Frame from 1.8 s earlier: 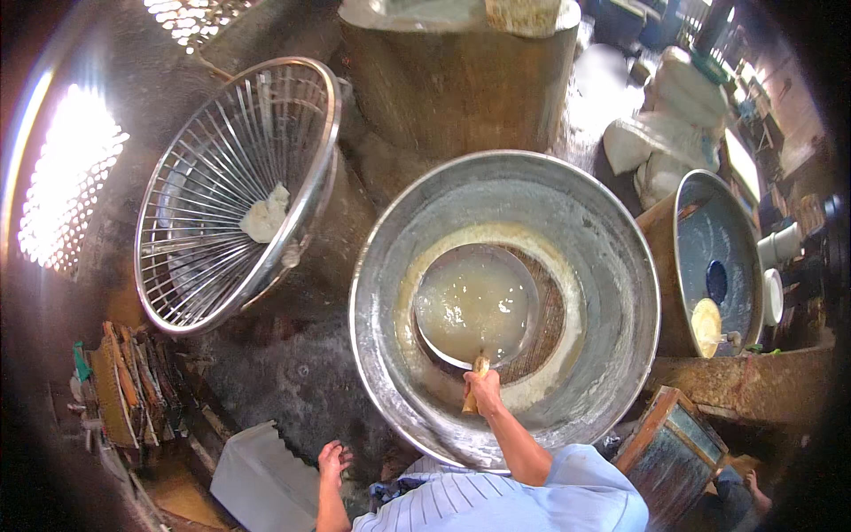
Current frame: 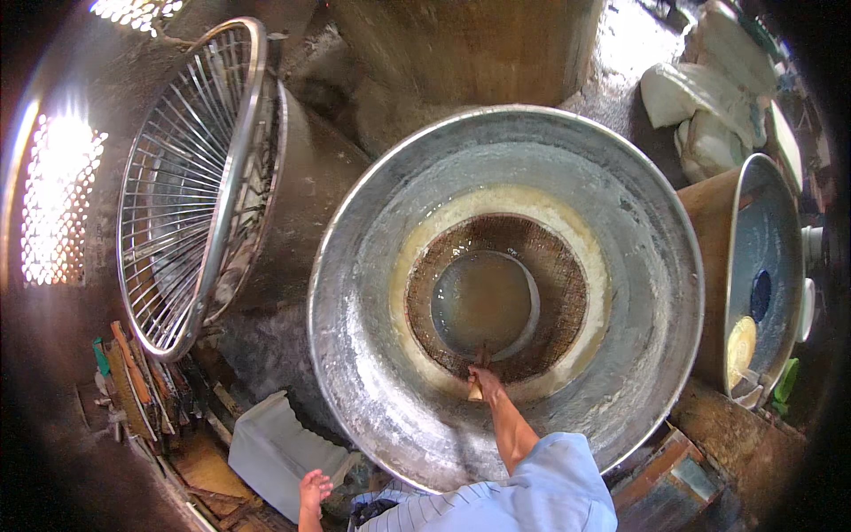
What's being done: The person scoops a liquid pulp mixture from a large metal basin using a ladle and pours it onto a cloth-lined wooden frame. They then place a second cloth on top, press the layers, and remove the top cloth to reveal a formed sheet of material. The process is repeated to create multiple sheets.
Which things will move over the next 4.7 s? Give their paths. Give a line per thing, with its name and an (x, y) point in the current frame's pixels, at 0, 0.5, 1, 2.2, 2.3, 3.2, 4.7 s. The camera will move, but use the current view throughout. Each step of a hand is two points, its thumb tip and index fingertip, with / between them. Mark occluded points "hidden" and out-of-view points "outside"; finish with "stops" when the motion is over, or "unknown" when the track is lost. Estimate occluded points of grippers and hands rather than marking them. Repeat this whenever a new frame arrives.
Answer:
wide metal ladle with wooden handle: (484, 307) (393, 327) (363, 348) (471, 290) (472, 292) (525, 287) (303, 387)
left hand: (319, 475)/(320, 473) (331, 447)/(333, 440) (317, 447)/(319, 441) (327, 465)/(327, 459) (333, 454)/(334, 448) (321, 461)/(323, 457) (327, 476)/(331, 471)
right hand: (471, 367)/(473, 368) (394, 412)/(399, 412) (403, 426)/(412, 418) (448, 365)/(454, 366) (446, 374)/(452, 374) (532, 358)/(542, 351) (351, 446)/(356, 434)

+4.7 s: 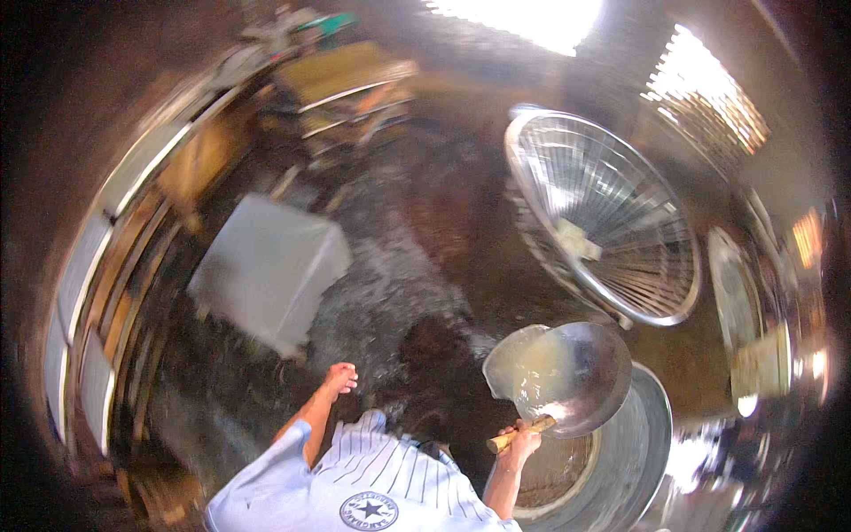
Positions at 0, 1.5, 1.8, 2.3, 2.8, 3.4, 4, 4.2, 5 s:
wide metal ladle with wooden handle: (569, 380) (548, 387) (543, 398) (557, 394) stops
round woven bamboo sieve: (548, 472) (548, 472) (548, 472) (548, 472) (517, 440) (544, 451) (583, 451) (575, 459) outside
left hand: (353, 367)/(354, 368) (406, 360)/(402, 357) (390, 371)/(388, 369) (408, 370)/(405, 366) (441, 366)/(434, 361) (428, 374)/(424, 370) (383, 362)/(384, 362) (369, 358)/(368, 360) (460, 323)/(459, 327)
right hand: (521, 421)/(530, 420) (548, 394)/(548, 394) (537, 388)/(537, 389) (595, 443)/(600, 439) (476, 481)/(471, 479) (505, 489)/(503, 490) (570, 469)/(567, 472) (554, 482)/(550, 486) outside

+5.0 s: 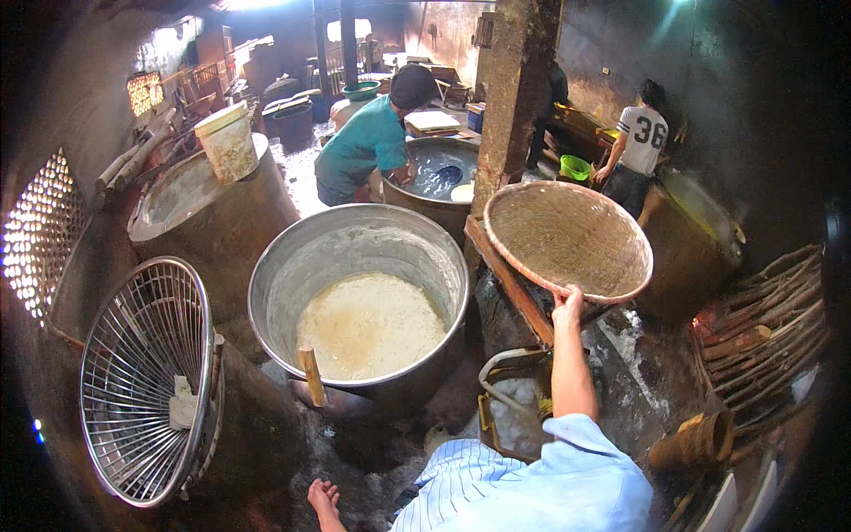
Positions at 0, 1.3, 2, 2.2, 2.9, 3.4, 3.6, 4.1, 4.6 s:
wide metal ladle with wooden handle: (314, 378) (331, 329) (407, 347) (414, 371) (369, 326) (325, 365) (342, 469) outside outside
round woven bamboo sieve: (568, 241) (511, 219) stops
left hand: (318, 483)/(321, 481) (310, 416)/(315, 416) (309, 413)/(311, 434) (307, 404)/(310, 425) (333, 422)/(332, 424) (525, 503)/(524, 502) (527, 502)/(525, 501) (570, 448)/(567, 443) (556, 469)/(554, 467)
right hand: (569, 284)/(569, 286) (368, 323)/(371, 319) (435, 325)/(426, 323) (438, 347)/(429, 348) (404, 283)/(403, 280) (364, 311)/(358, 312) (377, 420)/(373, 421) outside outside

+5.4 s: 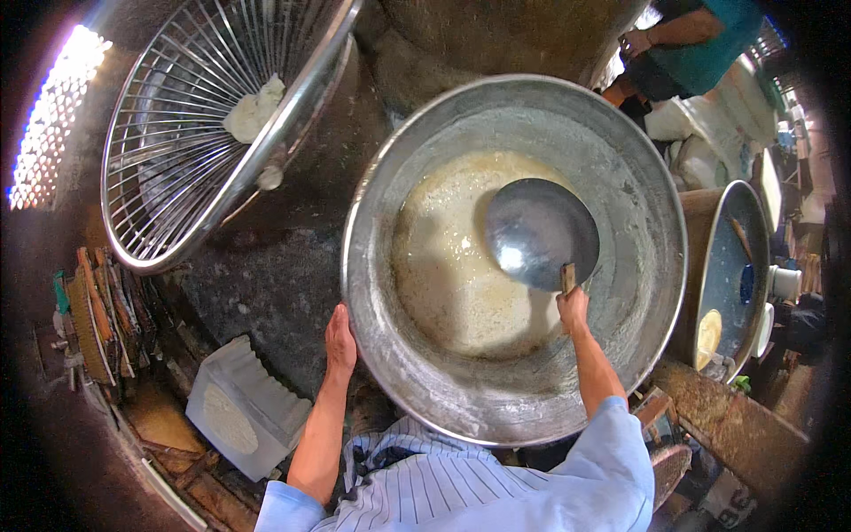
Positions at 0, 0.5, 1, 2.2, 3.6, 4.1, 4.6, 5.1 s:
wide metal ladle with wooden handle: (541, 234) (464, 276) (446, 312) (278, 389) (542, 235) (589, 209) (515, 194) (585, 185)
left hand: (336, 309)/(346, 303) (323, 323)/(333, 317) (335, 309)/(342, 304) (371, 504)/(377, 498) (357, 320)/(368, 308) (381, 299)/(362, 305) (402, 294)/(383, 302) (395, 317)/(396, 306)
right hand: (557, 294)/(567, 292) (494, 303)/(492, 292) (499, 343)/(501, 341) (325, 415)/(329, 410) (559, 327)/(566, 320) (574, 255)/(577, 261) (523, 254)/(526, 253) (659, 267)/(663, 263)

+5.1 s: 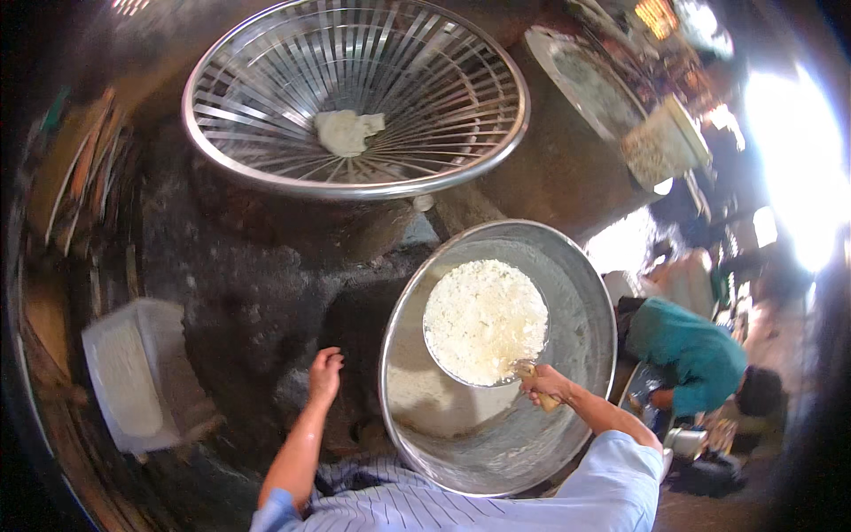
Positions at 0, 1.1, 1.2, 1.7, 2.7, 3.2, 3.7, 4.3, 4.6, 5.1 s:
wide metal ladle with wooden handle: (485, 323) (138, 370) (138, 365) (109, 290) (492, 412) (500, 354) (514, 334) (223, 374) (154, 378) (135, 371)
left hand: (332, 358)/(334, 352) (289, 527)/(298, 525) (290, 527)/(299, 524) (243, 507)/(249, 504) (357, 319)/(339, 314) (368, 327)/(348, 324) (364, 351)/(367, 347) (257, 524)/(260, 522) (273, 529)/(281, 527) (291, 529)/(299, 526)
right hand: (520, 385)/(524, 383) (167, 403)/(170, 404) (166, 401)/(170, 402) (144, 332)/(149, 313) (461, 398)/(458, 403) (485, 385)/(484, 389) (542, 399)/(546, 399) (280, 418)/(283, 414) (191, 410)/(192, 406) (160, 392)/(163, 390)

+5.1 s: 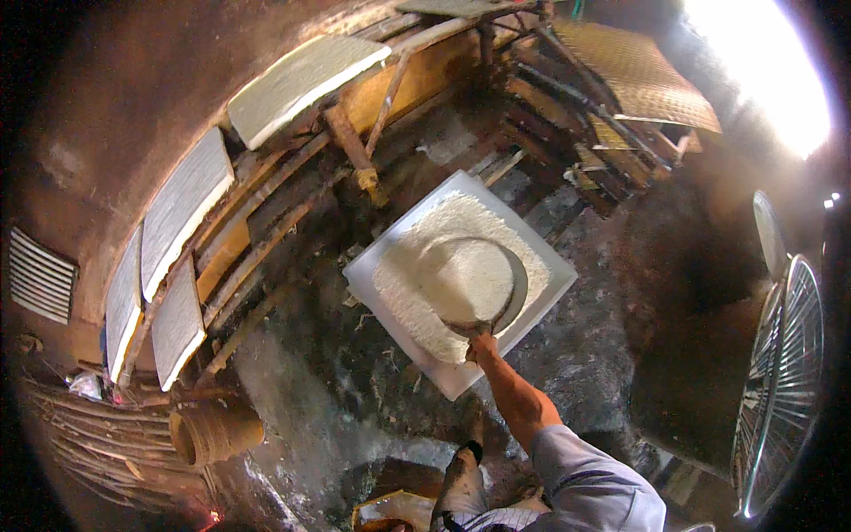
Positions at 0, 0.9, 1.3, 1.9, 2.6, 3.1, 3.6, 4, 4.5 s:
wide metal ladle with wooden handle: (476, 285) outside outside outside outside outside (579, 502) (548, 470) hidden
left hand: (399, 506)/(402, 507) (647, 518)/(639, 514) (652, 513)/(641, 504) (655, 517)/(645, 503) (608, 505)/(607, 500) outside outside outside outside
right hand: (477, 331)/(480, 332) outside outside outside outside outside outside (523, 509)/(520, 506) unknown

